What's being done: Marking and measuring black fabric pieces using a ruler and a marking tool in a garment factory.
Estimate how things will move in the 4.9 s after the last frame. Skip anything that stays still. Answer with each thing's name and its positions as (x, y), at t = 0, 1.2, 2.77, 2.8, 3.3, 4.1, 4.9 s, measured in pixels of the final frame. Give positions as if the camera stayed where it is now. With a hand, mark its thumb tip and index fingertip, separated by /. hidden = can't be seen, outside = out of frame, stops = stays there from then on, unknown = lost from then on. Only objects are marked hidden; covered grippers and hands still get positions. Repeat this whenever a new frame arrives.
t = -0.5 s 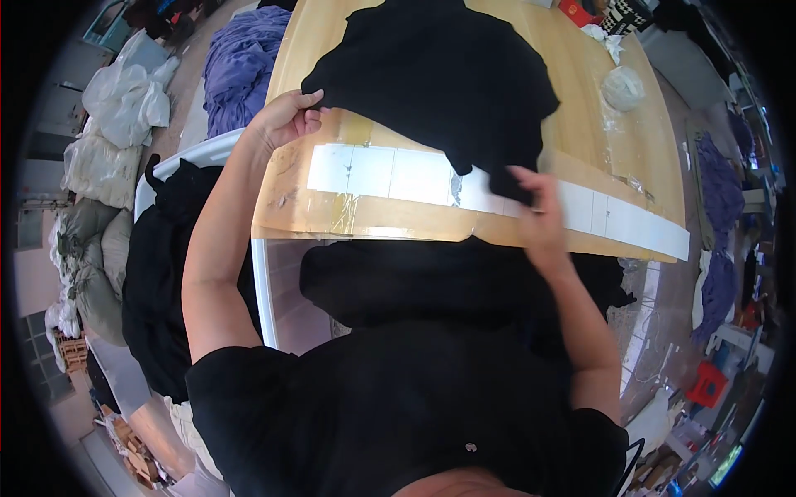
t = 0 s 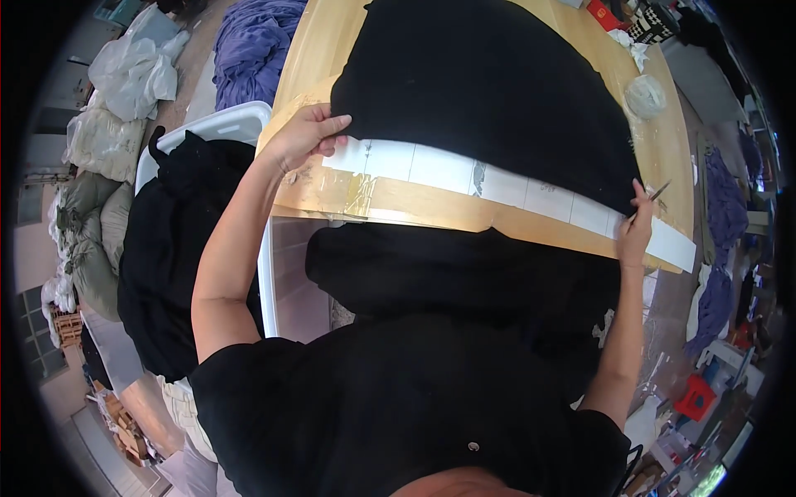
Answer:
black fabric piece: (479, 87) (476, 95) (479, 105) stops
thin wooden-handled marking tool: (650, 199) hidden (662, 99) (662, 96) (658, 136) (635, 224) (559, 168)
left hand: (348, 117)/(337, 123) (337, 138)/(320, 137) (591, 271)/(607, 236) (591, 272)/(608, 236) (595, 265)/(609, 237) (593, 256)/(607, 232) (602, 252)/(610, 231)
right hand: (636, 216)/(639, 183) (620, 218)/(618, 203) (659, 93)/(661, 94) (655, 91)/(656, 92) (717, 143)/(708, 135) (635, 222)/(638, 223) (551, 166)/(560, 167)

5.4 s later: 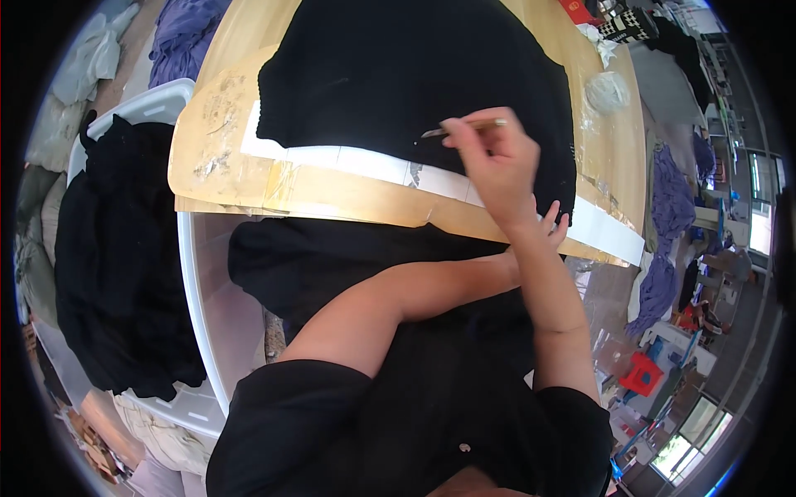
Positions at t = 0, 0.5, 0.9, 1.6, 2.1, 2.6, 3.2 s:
thin wooden-handled marking tool: (463, 128) (496, 135) (498, 136) (480, 130) (509, 86) (373, 119) (585, 99)
right hand: (450, 125)/(463, 124) (516, 125)/(511, 127) (518, 126)/(513, 127) (497, 120)/(493, 122) (536, 83)/(526, 78) (364, 122)/(373, 115) (598, 103)/(597, 96)

